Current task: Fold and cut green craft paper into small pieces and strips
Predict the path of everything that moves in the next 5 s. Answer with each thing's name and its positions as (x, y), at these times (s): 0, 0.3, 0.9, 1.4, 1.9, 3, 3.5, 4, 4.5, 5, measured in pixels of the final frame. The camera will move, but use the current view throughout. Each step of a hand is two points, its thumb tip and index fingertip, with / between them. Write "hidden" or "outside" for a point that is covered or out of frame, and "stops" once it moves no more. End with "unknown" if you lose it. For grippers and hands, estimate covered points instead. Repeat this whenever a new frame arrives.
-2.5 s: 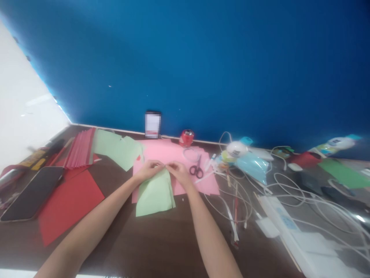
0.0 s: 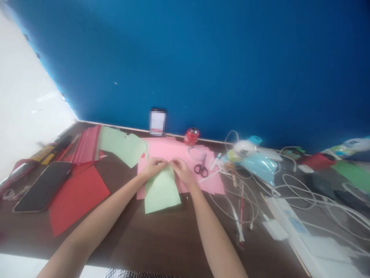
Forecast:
large light green paper sheet: (162, 192) (162, 192) (163, 191) (164, 190) (164, 190) (165, 179) (161, 195) stops
left hand: (167, 163)/(169, 165) (167, 163)/(168, 166) (167, 162)/(168, 165) (167, 161)/(168, 164) (166, 160)/(167, 164) (153, 162)/(154, 155) (155, 177)/(156, 179) (154, 176)/(154, 181) stops
right hand: (171, 163)/(171, 164) (170, 163)/(171, 165) (171, 164)/(171, 165) (171, 164)/(170, 165) (171, 164)/(171, 166) (180, 161)/(179, 163) (183, 178)/(181, 180) (181, 177)/(179, 178) stops

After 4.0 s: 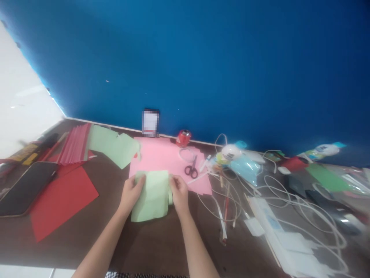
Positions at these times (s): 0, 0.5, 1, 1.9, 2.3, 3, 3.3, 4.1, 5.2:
large light green paper sheet: (151, 196) (151, 196) (152, 195) (150, 190) (117, 161) (114, 165) stops
light green paper strip: hidden hidden hidden (173, 188) (172, 183) (171, 190) (174, 186) (165, 185) (155, 202)
left hand: (144, 177)/(145, 182) (145, 177)/(144, 183) (143, 177)/(143, 182) (138, 175)/(139, 179) (120, 174)/(92, 167) (161, 188)/(162, 187) (159, 187)/(158, 184) (159, 189)/(161, 188) (165, 194)/(166, 189)
right hand: (171, 178)/(169, 179) (171, 177)/(169, 178) (172, 176)/(170, 177) (177, 177)/(176, 179) (178, 178)/(179, 179) (191, 184)/(173, 181) (173, 186)/(175, 181) (177, 183)/(176, 176) (170, 191)/(160, 185)

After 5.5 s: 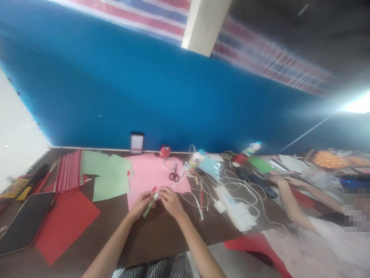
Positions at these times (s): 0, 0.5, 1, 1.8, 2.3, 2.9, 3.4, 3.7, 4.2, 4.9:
light green paper strip: (151, 205) (154, 197) (160, 193) (156, 182) (153, 182) (153, 181) (152, 183) (150, 185) (151, 183) (135, 180)
light green paper strip: (132, 169) (132, 169) (132, 169) (138, 165) (152, 176) (153, 174) (152, 174) (150, 175) (150, 176) (134, 176)
left hand: (155, 196)/(156, 198) (157, 197)/(154, 203) (142, 187)/(142, 190) (137, 172)/(138, 171) (143, 182)/(147, 181) (144, 195)/(147, 183) (145, 192)/(148, 185) (138, 184)/(140, 185) (139, 197)/(143, 186) (94, 192)/(94, 185)
right hand: (161, 195)/(155, 193) (160, 196)/(155, 196) (173, 190)/(170, 190) (163, 179)/(160, 179) (162, 180)/(157, 180) (160, 176)/(153, 172) (158, 176)/(157, 179) (159, 178)/(158, 179) (156, 179)/(156, 180) (149, 178)/(146, 178)

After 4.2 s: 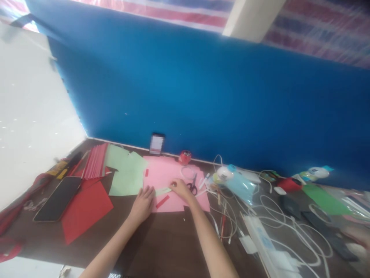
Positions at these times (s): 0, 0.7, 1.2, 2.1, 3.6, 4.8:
light green paper strip: (164, 192) (140, 199) (140, 199) (140, 199) hidden hidden
light green paper strip: (162, 189) (168, 185) stops
stack of red and pink paper: (96, 161) (96, 161) (93, 159) (78, 162) (73, 165) (73, 165)
small red paper square: hidden hidden hidden hidden (155, 189) (147, 185)
left hand: (150, 201)/(156, 191) (111, 185)/(112, 179) (95, 172)/(85, 167) (101, 160)/(103, 158) (154, 188)/(156, 186) (145, 184)/(145, 180)
right hand: (170, 186)/(170, 187) (163, 184)/(160, 183) (156, 193)/(154, 193) (158, 191)/(155, 192) (165, 188)/(164, 188) (176, 186)/(174, 184)

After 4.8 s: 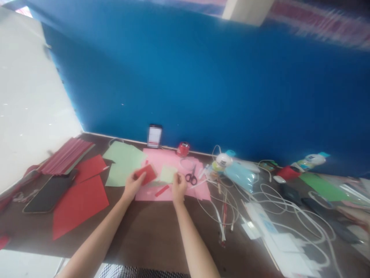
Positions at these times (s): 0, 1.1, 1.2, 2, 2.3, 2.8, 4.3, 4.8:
small red paper square: (146, 175) (119, 167) stops
small light green paper square: (168, 175) (163, 179) (165, 179) (165, 189) (164, 190) stops
left hand: (144, 173)/(143, 170) (158, 178)/(158, 176) (159, 178)/(159, 178) (161, 181)/(163, 181) (161, 180)/(163, 182) (163, 183)/(164, 182) (162, 181)/(162, 184) (163, 183)/(164, 186)
right hand: (175, 174)/(174, 174) (170, 186)/(166, 183) (170, 184)/(168, 184) (170, 183)/(170, 183) (170, 185)/(169, 185) (170, 184)/(170, 183) (170, 183)/(168, 186) (169, 184)/(168, 186)

